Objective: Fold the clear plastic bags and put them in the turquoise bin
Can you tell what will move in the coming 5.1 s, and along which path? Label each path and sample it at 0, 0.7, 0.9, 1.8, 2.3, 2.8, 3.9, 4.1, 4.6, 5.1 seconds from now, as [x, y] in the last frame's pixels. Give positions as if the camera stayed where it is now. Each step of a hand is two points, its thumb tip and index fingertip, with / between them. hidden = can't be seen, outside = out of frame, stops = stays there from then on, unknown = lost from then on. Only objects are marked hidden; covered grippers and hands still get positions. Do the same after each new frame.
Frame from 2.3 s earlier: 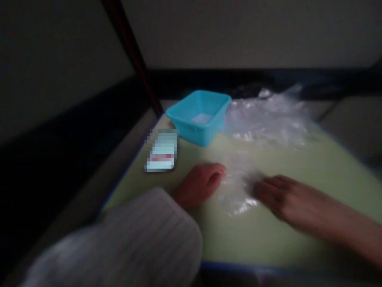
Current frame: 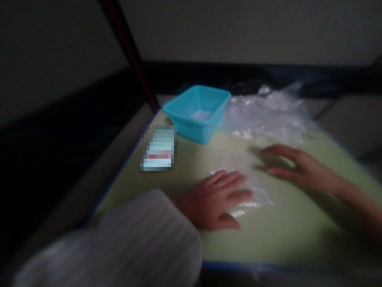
small clear plastic bag: [241, 182] [241, 180] [241, 180] [242, 180] [242, 176] [243, 183] [245, 190] [247, 189] [252, 189] [251, 188]
right hand: [268, 173]/[259, 157] [251, 153]/[252, 156] [251, 153]/[252, 154] [254, 163]/[256, 144] [256, 160]/[259, 144] [266, 171]/[264, 162] [257, 191]/[240, 178] [264, 175]/[259, 175] [267, 179]/[273, 177] [260, 193]/[267, 190]

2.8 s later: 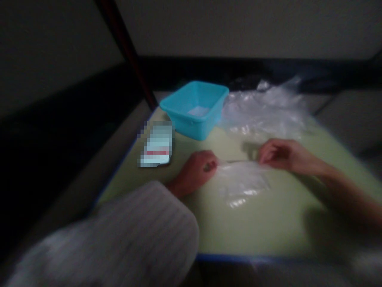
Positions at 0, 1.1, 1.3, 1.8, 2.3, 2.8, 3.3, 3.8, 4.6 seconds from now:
small clear plastic bag: [241, 179] [243, 185] [245, 184] [250, 184] [249, 184] [251, 184] [248, 183] [242, 179] [241, 179]
left hand: [214, 166]/[218, 170] [224, 173]/[224, 179] [224, 173]/[225, 179] [233, 190]/[242, 178] [244, 211]/[246, 180] [242, 212]/[249, 184] [238, 215]/[254, 210] [227, 186]/[237, 183] [230, 198]/[231, 196]
right hand: [264, 166]/[262, 157] [255, 186]/[239, 173] [262, 170]/[258, 170] [265, 174]/[271, 172] [258, 187]/[265, 185] [274, 194]/[277, 184] [264, 160]/[263, 166] [258, 185]/[260, 188] [264, 208]/[269, 214]

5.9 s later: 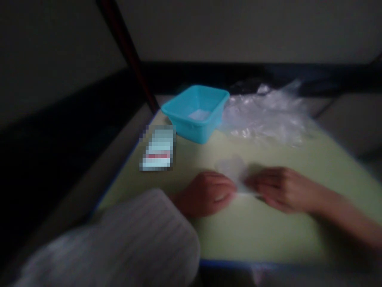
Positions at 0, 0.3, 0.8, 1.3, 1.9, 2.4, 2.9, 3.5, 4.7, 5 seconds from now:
small clear plastic bag: [238, 177] [240, 172] [234, 171] [232, 174] [234, 177] [235, 173] [234, 172] [233, 154] [217, 120] [215, 125]
turquoise plastic bin: [196, 113] [196, 113] [196, 113] [196, 113] [196, 113] [196, 113] [196, 113] [196, 113] [222, 116] [221, 117]
left hand: [234, 195]/[235, 198] [228, 178]/[225, 189] [227, 176]/[221, 157] [223, 166]/[218, 151] [245, 201]/[236, 170] [236, 201]/[235, 170] [230, 183]/[234, 177] [192, 129]/[193, 134] [197, 132]/[200, 132] [198, 132]/[201, 134]
right hand: [259, 197]/[256, 198] [255, 179]/[260, 185] [252, 163]/[251, 163] [234, 200]/[229, 164] [235, 200]/[231, 163] [243, 192]/[231, 168] [247, 174]/[242, 175] [244, 140]/[247, 145] [219, 101]/[218, 103] [224, 100]/[223, 104]

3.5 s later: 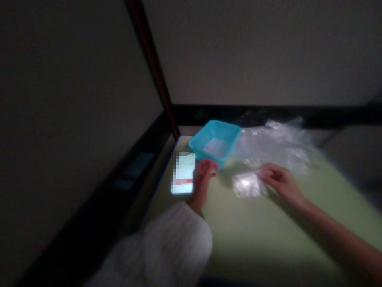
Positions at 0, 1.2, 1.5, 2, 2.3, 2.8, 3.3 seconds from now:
small clear plastic bag: [248, 184] [232, 151] [230, 153] [230, 155] [229, 156] stops
turquoise plastic bin: [215, 143] [237, 150] [236, 151] [238, 152] [238, 152] [235, 151] [235, 151]
left hand: [214, 162]/[213, 164] [220, 167]/[221, 165] stops
right hand: [257, 174]/[260, 177] [234, 136]/[233, 137] [238, 134]/[236, 136] [239, 142]/[235, 141] [235, 149]/[233, 146] [237, 148]/[233, 148] [238, 150]/[231, 155]

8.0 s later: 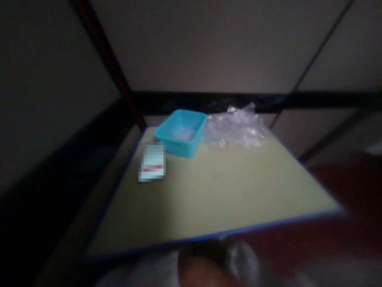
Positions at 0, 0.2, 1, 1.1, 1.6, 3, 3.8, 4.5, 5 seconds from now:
large clear plastic bag: hidden hidden [242, 123] [243, 123] [245, 106] [218, 169] [229, 186] [227, 188] [223, 190]

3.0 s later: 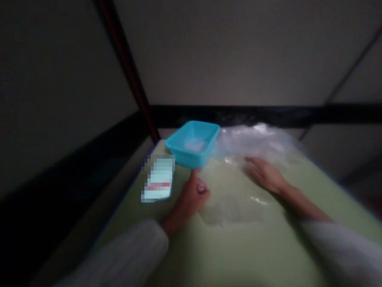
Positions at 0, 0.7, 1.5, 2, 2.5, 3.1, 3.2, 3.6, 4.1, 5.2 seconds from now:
large clear plastic bag: [234, 194] [250, 221] [247, 224] [241, 224] [248, 230] [244, 237] [244, 237] [249, 236] [242, 231] [244, 232]
left hand: [206, 192]/[203, 170] [208, 197]/[220, 186] [212, 203]/[218, 189] [212, 203]/[218, 189] [210, 194]/[213, 181] [220, 243]/[221, 250] [221, 211]/[224, 209] [225, 222]/[227, 195] [218, 201]/[221, 183] [226, 216]/[227, 193]
right hand: [248, 168]/[243, 162] [266, 161]/[263, 159] [259, 155]/[258, 152] [252, 137]/[253, 126] [236, 193]/[226, 186] [235, 205]/[223, 189] [234, 211]/[221, 195] [253, 180]/[245, 177] [226, 205]/[219, 181] [230, 254]/[220, 199]

